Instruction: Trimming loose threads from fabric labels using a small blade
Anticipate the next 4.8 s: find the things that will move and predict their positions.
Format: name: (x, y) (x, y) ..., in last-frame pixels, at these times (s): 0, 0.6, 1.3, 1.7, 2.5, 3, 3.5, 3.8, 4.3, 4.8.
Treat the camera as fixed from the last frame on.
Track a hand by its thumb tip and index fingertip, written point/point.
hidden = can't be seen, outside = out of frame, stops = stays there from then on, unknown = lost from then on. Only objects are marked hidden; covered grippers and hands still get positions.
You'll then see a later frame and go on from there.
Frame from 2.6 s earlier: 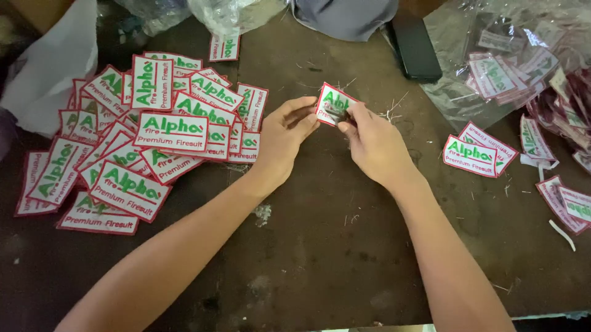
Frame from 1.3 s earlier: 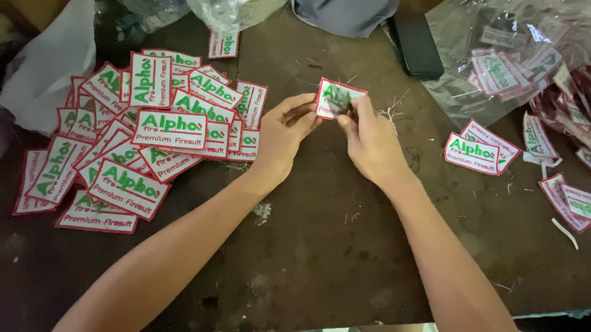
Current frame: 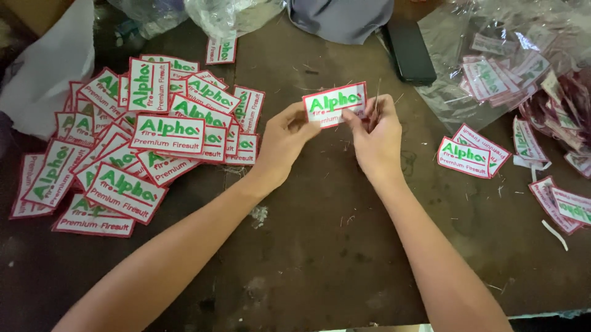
red-bordered Alpha fabric label: (335, 105) (321, 109) (328, 118) (322, 112) (323, 117) (320, 118) (319, 125) (319, 125) (320, 132) (317, 109)
small dark thread snips: (375, 109) (340, 115) (344, 108) (355, 104) (336, 117) (337, 119) (346, 122) (346, 119) (343, 123) (346, 114)
left hand: (322, 122)/(318, 102) (312, 111)/(311, 103) (320, 122)/(319, 110) (310, 118)/(310, 109) (312, 118)/(312, 110) (314, 118)/(318, 112) (317, 116)/(317, 111) (316, 119)/(318, 117) (319, 119)/(317, 119) (299, 105)/(313, 108)
right hand: (347, 113)/(365, 117) (332, 123)/(348, 115) (338, 117)/(350, 114) (348, 113)/(362, 108) (331, 124)/(341, 126) (329, 125)/(339, 128) (336, 129)/(349, 130) (336, 127)/(350, 126) (335, 132)/(348, 135) (337, 121)/(352, 117)

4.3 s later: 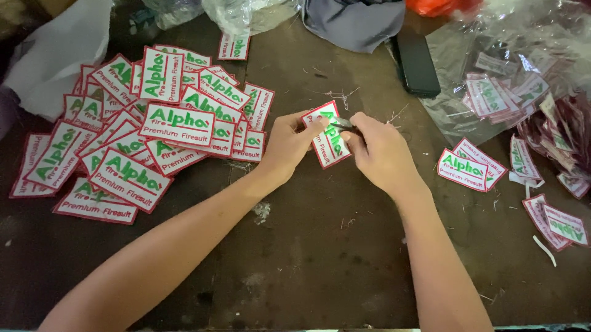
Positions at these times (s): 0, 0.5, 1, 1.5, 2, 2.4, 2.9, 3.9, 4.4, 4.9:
red-bordered Alpha fabric label: (327, 135) (327, 112) (341, 109) (345, 110) (338, 103) (341, 106) (340, 102) (336, 102) (337, 104) (324, 95)
small dark thread snips: (351, 128) (355, 119) (342, 122) (346, 121) (340, 122) (342, 122) (344, 117) (340, 120) (339, 120) (346, 118)
left hand: (327, 122)/(324, 122) (309, 106)/(322, 111) (322, 115)/(329, 105) (327, 116)/(334, 111) (317, 109)/(325, 105) (323, 116)/(330, 111) (323, 112)/(329, 101) (329, 117)/(332, 106) (332, 123)/(333, 105) (312, 109)/(309, 94)
right hand: (342, 136)/(355, 140) (345, 126)/(360, 123) (335, 131)/(350, 130) (338, 128)/(350, 125) (334, 130)/(347, 127) (336, 126)/(345, 127) (333, 125)/(351, 122) (334, 128)/(348, 126) (337, 127)/(347, 130) (338, 127)/(354, 126)

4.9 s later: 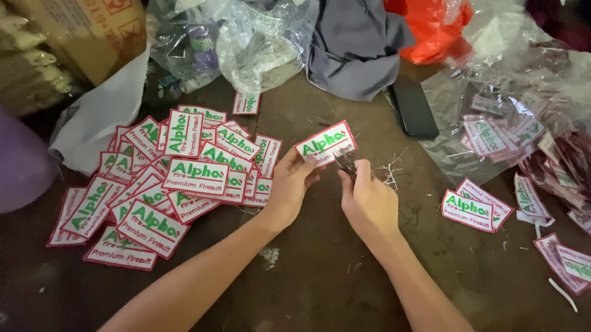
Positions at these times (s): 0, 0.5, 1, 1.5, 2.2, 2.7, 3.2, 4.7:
red-bordered Alpha fabric label: (327, 145) (323, 145) (330, 149) (330, 148) (332, 146) (338, 150) stops
left hand: (316, 159)/(313, 144) (321, 159)/(314, 148) (328, 167)/(321, 152) (328, 163)/(319, 149) (320, 155)/(322, 149) (331, 163)/(335, 157) (328, 162)/(331, 154) (325, 164)/(329, 155)

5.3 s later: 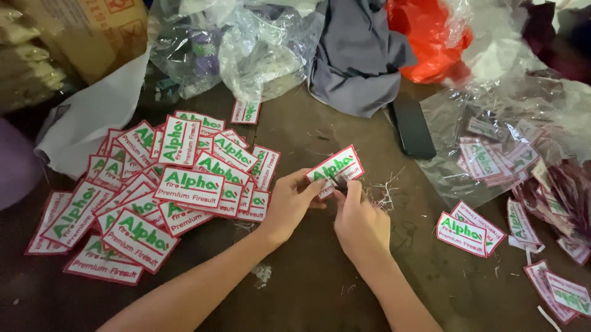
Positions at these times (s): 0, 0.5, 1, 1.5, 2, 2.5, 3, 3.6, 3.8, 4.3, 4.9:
red-bordered Alpha fabric label: (335, 171) (336, 176) (335, 177) (336, 178) (335, 178) (335, 182) (330, 178) (330, 181) (326, 180) (327, 180) (322, 168)
small dark thread snips: (342, 185) (343, 186) (343, 187) (346, 189) (343, 188) (341, 189) (346, 188) (346, 189) (364, 182) (388, 185) (370, 190)
right hand: (335, 194)/(350, 193) (340, 194)/(347, 191) (338, 195)/(347, 195) (336, 195)/(353, 191) (336, 196)/(347, 194) (336, 196)/(346, 194) (336, 195)/(351, 194) (333, 195)/(350, 193) (356, 184)/(363, 186) (368, 178)/(356, 187) (346, 185)/(343, 181)

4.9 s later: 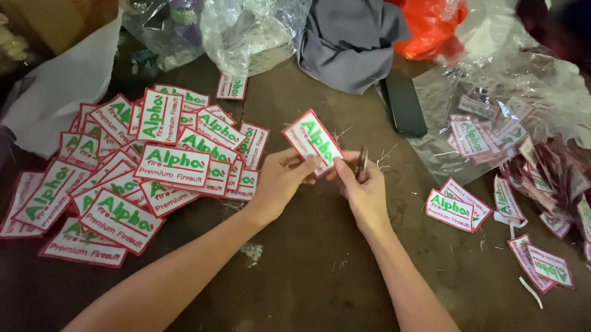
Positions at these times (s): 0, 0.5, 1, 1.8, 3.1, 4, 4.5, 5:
red-bordered Alpha fabric label: (313, 143) (302, 131) (304, 131) (305, 131) (309, 131) (297, 124) stops
small dark thread snips: (361, 165) (344, 162) (340, 163) (342, 165) (327, 166) (332, 173) (330, 168) (333, 167)
left hand: (321, 158)/(319, 152) (309, 145)/(303, 134) (301, 141)/(307, 136) (299, 141)/(310, 139) (306, 144)/(312, 138) (295, 136)/(302, 133) (298, 137)/(305, 134) (300, 138)/(309, 138)
right hand: (337, 160)/(334, 157) (336, 167)/(349, 160) (333, 167)/(345, 161) (335, 170)/(345, 169) (326, 169)/(339, 173) (324, 176)/(335, 176) (325, 173)/(332, 174) (328, 169)/(335, 175)

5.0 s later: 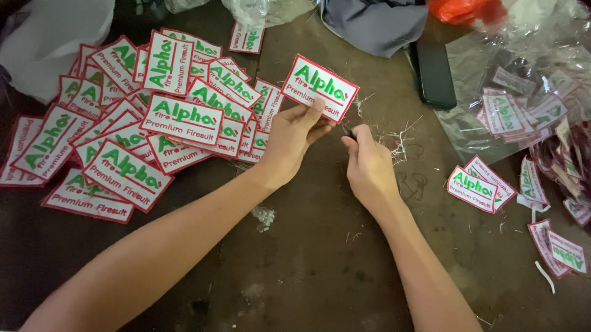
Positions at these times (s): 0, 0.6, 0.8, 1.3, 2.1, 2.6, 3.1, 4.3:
red-bordered Alpha fabric label: (319, 89) (326, 93) (328, 95) (330, 100) (327, 97) (328, 97) (326, 101) (327, 103)
small dark thread snips: (352, 136) (366, 126) (366, 128) (359, 127) (366, 127) (364, 127) (361, 129) (359, 129)
left hand: (321, 101)/(328, 102) (328, 109)/(329, 108) (328, 110)/(331, 107) (334, 123)/(335, 120) (333, 120)/(332, 113) (334, 119)/(331, 107) (336, 122)/(335, 117) (337, 127)/(331, 115)
right hand: (347, 138)/(353, 145) (357, 131)/(372, 129) (356, 132)/(371, 132) (354, 134)/(365, 134) (362, 134)/(371, 137) (356, 133)/(372, 134) (354, 135)/(369, 135) (356, 135)/(364, 143)

